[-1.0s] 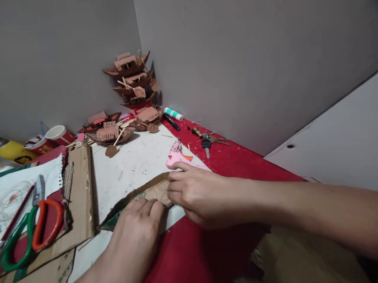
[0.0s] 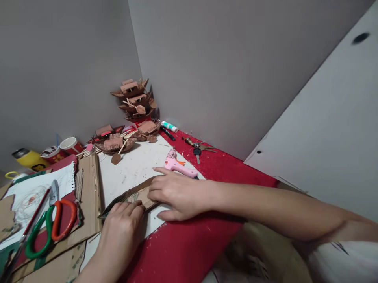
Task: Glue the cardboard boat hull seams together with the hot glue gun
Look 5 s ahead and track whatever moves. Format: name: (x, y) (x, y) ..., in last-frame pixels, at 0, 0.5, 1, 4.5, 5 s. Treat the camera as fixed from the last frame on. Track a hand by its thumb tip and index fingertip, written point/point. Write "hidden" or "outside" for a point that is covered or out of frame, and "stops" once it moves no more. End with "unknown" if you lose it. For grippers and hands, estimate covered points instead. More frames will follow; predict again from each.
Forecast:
cardboard boat hull: (135, 198) (135, 187) (142, 188) (145, 193) (145, 193)
pink hot glue gun: (178, 165) (175, 165) (186, 158) (190, 159) (190, 159)
cardboard sheet with green and red face: (7, 258) (7, 258) (7, 258) outside outside
left hand: (136, 214)/(144, 211) (136, 204)/(140, 207) (155, 204)/(156, 197) outside outside
right hand: (160, 216)/(156, 201) (184, 173)/(180, 168) (197, 160)/(191, 158) unknown

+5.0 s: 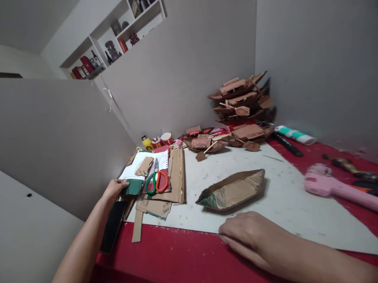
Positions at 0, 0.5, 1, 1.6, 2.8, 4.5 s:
green and orange scissors: (157, 178) (157, 178) (157, 178) (157, 178) (154, 177) (264, 180)
right hand: (225, 236)/(234, 249) (226, 238)/(237, 251) (225, 239)/(237, 251) (227, 240)/(235, 247) (228, 240)/(234, 245) (236, 183)/(245, 202)

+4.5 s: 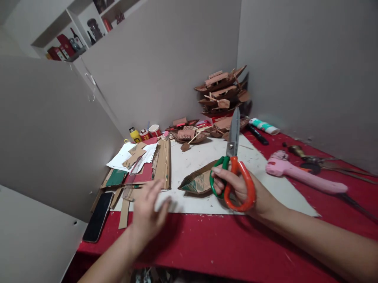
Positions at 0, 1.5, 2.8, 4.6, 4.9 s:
green and orange scissors: (232, 164) (259, 146) (239, 159) (227, 163) (225, 165)
large cardboard with printed green tape: (162, 164) (162, 164) (162, 164) (162, 164) (145, 166)
cardboard sheet with green and red face: (116, 178) (116, 178) (122, 150) hidden (96, 151)
white notebook paper: (131, 157) (131, 157) hidden hidden (90, 124)
left hand: (164, 199)/(163, 180) (154, 174)/(155, 171) (110, 167)/(112, 165) unknown
right hand: (211, 168)/(217, 184) (229, 150)/(231, 155) (212, 168)/(218, 172) (205, 175)/(215, 177) (207, 174)/(213, 177)

